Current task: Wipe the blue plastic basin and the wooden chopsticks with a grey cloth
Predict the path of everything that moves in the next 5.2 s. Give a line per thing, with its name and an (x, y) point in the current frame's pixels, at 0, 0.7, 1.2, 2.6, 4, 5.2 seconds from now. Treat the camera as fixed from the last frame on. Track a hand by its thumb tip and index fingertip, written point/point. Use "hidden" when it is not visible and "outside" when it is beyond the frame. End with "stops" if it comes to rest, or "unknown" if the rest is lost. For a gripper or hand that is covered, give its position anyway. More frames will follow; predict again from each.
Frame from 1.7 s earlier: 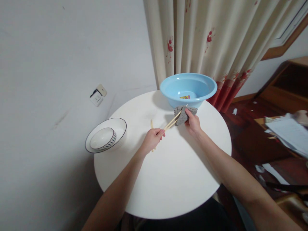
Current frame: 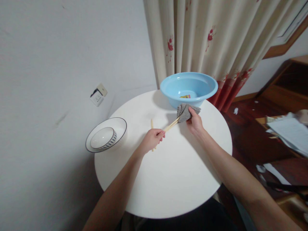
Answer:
grey cloth: (186, 112) (175, 120) (186, 112) (171, 143) (178, 143) (175, 119)
pair of wooden chopsticks: (174, 122) (175, 119) (174, 122) (168, 139) (175, 140) (170, 114)
left hand: (165, 132)/(164, 138) (166, 130)/(166, 136) (166, 131)/(165, 137) (157, 123)/(155, 119) (156, 130)/(160, 130) (165, 127)/(166, 129)
right hand: (189, 107)/(189, 106) (175, 114)/(175, 115) (189, 107)/(189, 106) (168, 144)/(167, 143) (173, 141)/(171, 142) (177, 113)/(174, 115)

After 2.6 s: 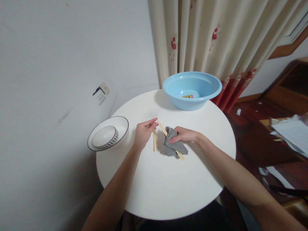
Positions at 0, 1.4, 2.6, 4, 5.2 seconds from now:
grey cloth: (173, 144) (180, 144) (177, 119) (175, 123) (176, 122)
pair of wooden chopsticks: (170, 139) (176, 140) (172, 114) (175, 117) (174, 116)
left hand: (159, 123)/(157, 119) (158, 130)/(162, 130) (167, 127)/(168, 129) (171, 130)/(168, 137) (168, 128)/(167, 135)
right hand: (169, 144)/(168, 144) (174, 141)/(173, 143) (180, 114)/(176, 116) (174, 119)/(173, 118) (176, 115)/(176, 116)

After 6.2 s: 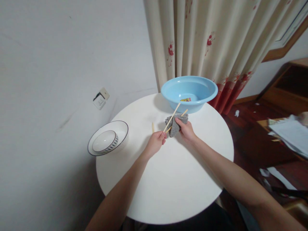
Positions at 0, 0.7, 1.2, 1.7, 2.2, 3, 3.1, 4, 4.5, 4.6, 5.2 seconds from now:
grey cloth: (175, 124) (186, 117) (178, 121) (184, 117) (177, 122) (186, 116) (188, 115) (175, 125) (175, 124) (182, 119) (171, 127)
right hand: (175, 118)/(174, 119) (189, 110)/(190, 109) (179, 116)/(178, 115) (186, 111)/(187, 109) (177, 116)/(177, 115) (188, 109)/(190, 108) (190, 109)/(192, 108) (174, 119)/(173, 120) (175, 117)/(175, 117) (181, 114)/(182, 113) (170, 123)/(170, 123)

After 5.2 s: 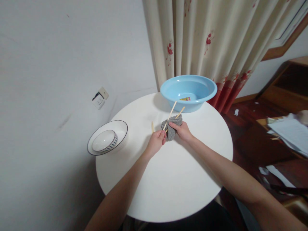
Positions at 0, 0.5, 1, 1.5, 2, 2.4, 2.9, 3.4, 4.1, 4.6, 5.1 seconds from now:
grey cloth: (171, 126) (184, 117) (186, 115) (176, 122) (171, 125) (172, 125) (174, 124) (174, 124) (180, 120) (190, 115) (178, 121)
pair of wooden chopsticks: (171, 119) (174, 121) (171, 118) (171, 118) (176, 121) (178, 123) (175, 122) (170, 117) (172, 119) (175, 120) (172, 119)
left hand: (166, 129)/(165, 138) (165, 131)/(165, 139) (165, 128)/(164, 137) (166, 128)/(164, 137) (168, 131)/(164, 140) (170, 132)/(167, 141) (173, 137)/(169, 140) (166, 128)/(167, 135) (168, 130)/(169, 136) (168, 132)/(170, 136) (167, 129)/(169, 134)
right hand: (169, 123)/(169, 123) (185, 111)/(186, 110) (188, 109)/(188, 108) (176, 116)/(176, 116) (171, 122)/(170, 122) (170, 122)/(171, 121) (172, 121)/(173, 120) (173, 120)/(173, 120) (179, 115)/(180, 113) (190, 108)/(192, 106) (178, 115)/(179, 113)

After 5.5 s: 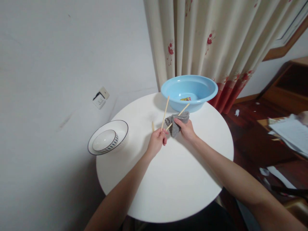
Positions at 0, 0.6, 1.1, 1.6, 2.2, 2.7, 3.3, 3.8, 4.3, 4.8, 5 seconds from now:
grey cloth: (176, 123) (188, 116) (181, 120) (180, 121) (173, 127) (189, 115) (184, 117) (185, 118) (189, 116) (179, 122) (175, 125)
right hand: (175, 119)/(175, 117) (189, 109)/(191, 107) (181, 114)/(182, 112) (179, 115)/(181, 113) (170, 123)/(170, 124) (190, 108)/(192, 107) (185, 111)/(187, 109) (185, 111)/(187, 109) (190, 108)/(192, 107) (177, 116)/(179, 115) (172, 121)/(173, 121)

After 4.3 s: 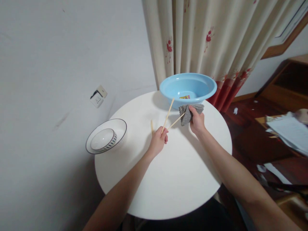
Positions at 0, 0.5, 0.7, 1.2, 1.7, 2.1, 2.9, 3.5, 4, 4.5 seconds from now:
grey cloth: (189, 114) (178, 121) (175, 123) (181, 118) (179, 119) (193, 111) (179, 120) (178, 118) (179, 115) (179, 115)
pair of wooden chopsticks: (172, 118) (171, 117) (171, 118) (172, 119) (172, 118) (175, 119) (159, 110) (174, 84) (177, 91) hidden
left hand: (167, 129)/(168, 134) (167, 128)/(167, 133) (168, 127)/(167, 133) (168, 127)/(167, 135) (168, 128)/(167, 135) (169, 129)/(167, 136) (159, 119)/(158, 126) (171, 88)/(168, 90) (178, 93)/(177, 92) unknown
right hand: (190, 106)/(192, 105) (177, 114)/(178, 113) (172, 119)/(173, 119) (181, 112)/(182, 111) (178, 114)/(178, 113) (196, 104)/(197, 104) (176, 114)/(177, 115) (176, 112)/(176, 114) (177, 109)/(177, 111) (177, 109)/(176, 111)

